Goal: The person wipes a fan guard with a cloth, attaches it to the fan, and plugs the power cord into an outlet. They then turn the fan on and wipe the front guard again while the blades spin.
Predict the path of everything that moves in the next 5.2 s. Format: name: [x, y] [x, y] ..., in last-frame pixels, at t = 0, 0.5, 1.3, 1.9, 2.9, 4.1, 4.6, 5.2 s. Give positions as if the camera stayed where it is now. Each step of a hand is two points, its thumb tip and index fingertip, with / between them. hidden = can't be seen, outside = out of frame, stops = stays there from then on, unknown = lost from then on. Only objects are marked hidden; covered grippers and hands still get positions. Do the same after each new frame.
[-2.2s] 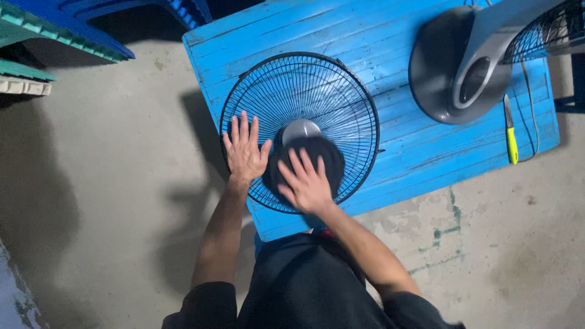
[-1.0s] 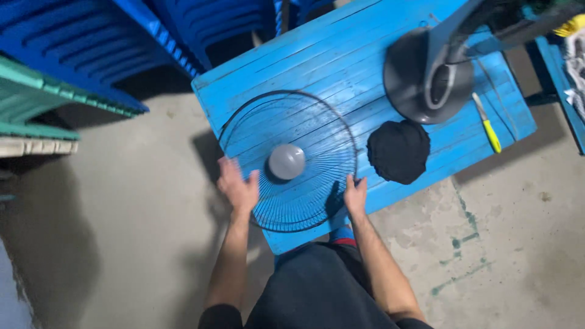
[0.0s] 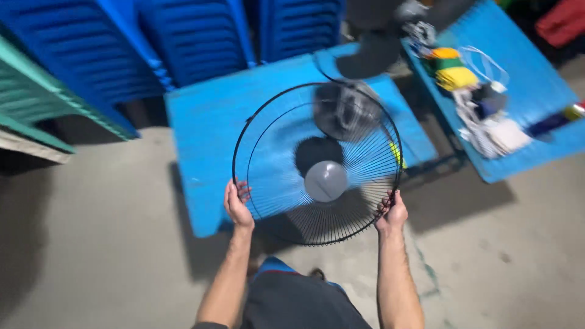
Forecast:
black wire front fan guard: [319, 168] [429, 210] [463, 231] [464, 223] [424, 145] [427, 55] stops
left hand: [231, 187]/[237, 178] [347, 180]/[354, 178] [399, 179]/[404, 181] [378, 187]/[382, 183] [425, 87]/[423, 51] [353, 31]/[348, 30] [347, 39]/[342, 38] [344, 48]/[338, 46]
right hand: [399, 189]/[390, 192] [469, 264]/[465, 265] [497, 295]/[494, 293] [502, 296]/[497, 295] [524, 120]/[516, 124] [497, 31]/[491, 35] [497, 38]/[492, 39] [495, 39]/[490, 45]

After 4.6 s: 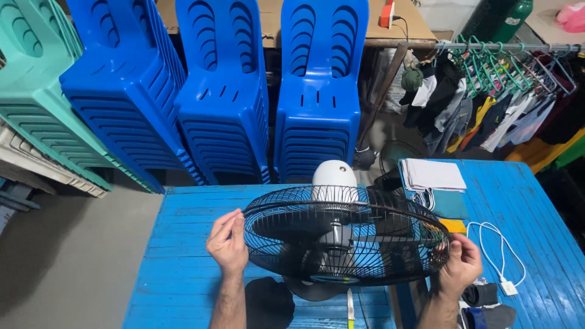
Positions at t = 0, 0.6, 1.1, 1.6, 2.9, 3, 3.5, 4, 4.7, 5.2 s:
black wire front fan guard: [344, 248] [343, 248] [338, 245] [320, 240] [330, 240] [329, 238] [331, 230] [345, 222] [313, 212] [323, 212]
left hand: [240, 216]/[239, 211] [240, 220]/[239, 215] [237, 218]/[234, 213] [218, 236]/[224, 225] [434, 247]/[418, 218] [432, 247]/[416, 218] [369, 269]/[365, 247] [241, 220]/[241, 202] [252, 232]/[241, 227] [251, 248]/[245, 233]
right hand: [456, 242]/[455, 238] [452, 243]/[448, 245] [456, 243]/[457, 237] [432, 242]/[432, 234] [381, 279]/[434, 236] [380, 277]/[428, 236] [395, 258]/[427, 226] [380, 243]/[401, 217] [279, 217]/[305, 179] [275, 234]/[291, 209]

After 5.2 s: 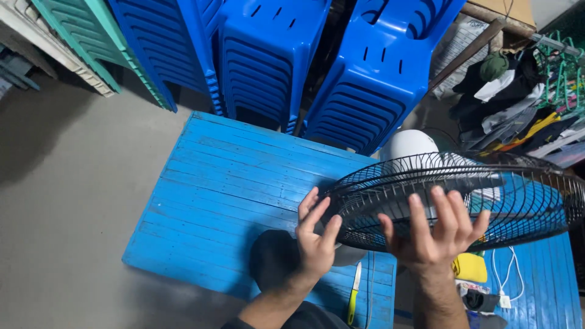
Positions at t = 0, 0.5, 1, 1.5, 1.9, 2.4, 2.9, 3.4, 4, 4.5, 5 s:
black wire front fan guard: [454, 212] [449, 213] [452, 227] [441, 236] [469, 236] [460, 217] [437, 207] [428, 213] [431, 214] [441, 231] [450, 233]
electric fan with black blades: [416, 187] [416, 187] [424, 203] [423, 206] [438, 214] [431, 207] [417, 197] [421, 202] [414, 200] [436, 214] [429, 213]
left hand: [337, 218]/[331, 200] [322, 204]/[324, 194] [327, 208]/[324, 199] [327, 213]/[324, 202] [348, 209]/[343, 200] [337, 205]/[334, 194] [323, 196]/[321, 186] [321, 201]/[324, 182] [316, 183]/[317, 175] [333, 201]/[335, 194] [342, 224]/[341, 216]
right hand: [382, 216]/[412, 195] [376, 217]/[401, 199] [367, 225]/[383, 221] [449, 268]/[492, 279] [388, 265]/[383, 259] [373, 232]/[359, 218] [476, 260]/[464, 235] [487, 267]/[472, 238] [548, 261]/[539, 237] [532, 257]/[522, 245] [442, 285]/[474, 269]

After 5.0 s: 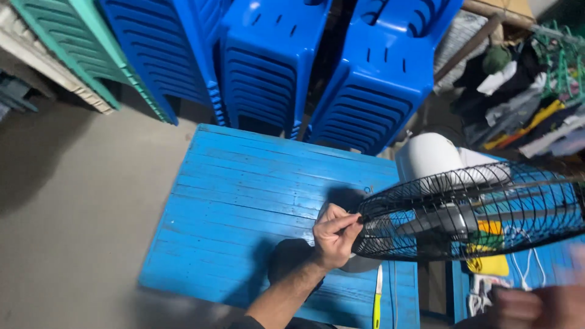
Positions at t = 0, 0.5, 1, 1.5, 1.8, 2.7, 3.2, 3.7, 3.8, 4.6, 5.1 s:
black wire front fan guard: [471, 224] [475, 226] [475, 224] [465, 227] [461, 229] [456, 232] [394, 210] [395, 212] [398, 212] [445, 210] [418, 189]
electric fan with black blades: [443, 206] [439, 202] [439, 197] [436, 196] [437, 197] [437, 212] [402, 204] [403, 200] [404, 200] [442, 202] [411, 187]
left hand: [358, 224]/[357, 216] [365, 226]/[362, 218] [351, 218]/[353, 212] [348, 221]/[345, 215] [367, 256]/[339, 214] [365, 244]/[334, 191] [328, 214]/[315, 165] [330, 192]/[316, 153] [330, 192]/[313, 154] [487, 230]/[485, 144] [304, 212]/[311, 193]
right hand: [470, 278]/[503, 259] [406, 213]/[413, 201] [392, 216]/[401, 206] [383, 211]/[390, 202] [381, 208]/[392, 202] [444, 243]/[450, 231] [531, 271]/[523, 241] [502, 287]/[535, 251] [508, 284]/[535, 247] [519, 254]/outside [499, 284]/[484, 270]

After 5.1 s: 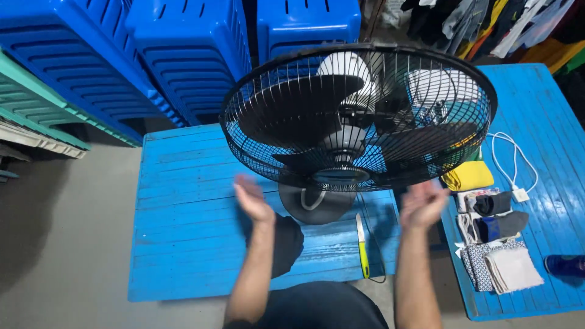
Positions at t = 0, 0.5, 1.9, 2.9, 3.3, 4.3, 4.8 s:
black wire front fan guard: [355, 126] [347, 124] [336, 150] [351, 152] [367, 131] [359, 119] [364, 125]
electric fan with black blades: [347, 126] [341, 125] [334, 130] [338, 142] [347, 133] [350, 123] [352, 129]
left hand: [235, 183]/[242, 164] [276, 187]/[290, 169] [456, 160]/[443, 79] [305, 172]/[240, 99] [250, 184]/[247, 170] [276, 179]/[285, 166] [279, 176]/[288, 166]
right hand: [451, 191]/[435, 182] [405, 184]/[381, 165] [395, 178]/[382, 163] [378, 173]/[461, 110] [419, 142]/[478, 83] [409, 122]/[482, 67] [420, 132]/[492, 74]

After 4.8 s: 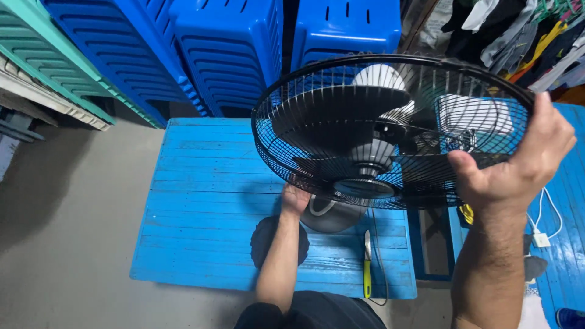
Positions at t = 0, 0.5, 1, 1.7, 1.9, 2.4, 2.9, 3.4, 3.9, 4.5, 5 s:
black wire front fan guard: [386, 139] [391, 140] [371, 143] [380, 147] [389, 146] [392, 145] [386, 156] [379, 142] stops
black cloth: [278, 245] [278, 245] [278, 245] [278, 245] [278, 245] [278, 245] [278, 245] [287, 239] [310, 210] [291, 227] [386, 306]
left hand: [291, 177]/[302, 169] [289, 178]/[299, 172] [246, 175]/[261, 155] [244, 166]/[240, 137] [256, 160]/[245, 131] [266, 161]/[245, 125] [256, 164]/[238, 124] [284, 240]/[275, 222] [264, 230]/[265, 226] [294, 247]/[294, 241] [355, 253]/[353, 252]
right hand: [448, 155]/[536, 108] [462, 165]/[558, 105] [427, 203]/[408, 185] [476, 196]/[457, 168] [483, 192]/[475, 164] [493, 192]/[506, 161] [482, 211]/[480, 184] [299, 258]/[310, 240] [307, 225]/[312, 209] [294, 248]/[295, 233] [397, 284]/[395, 281]

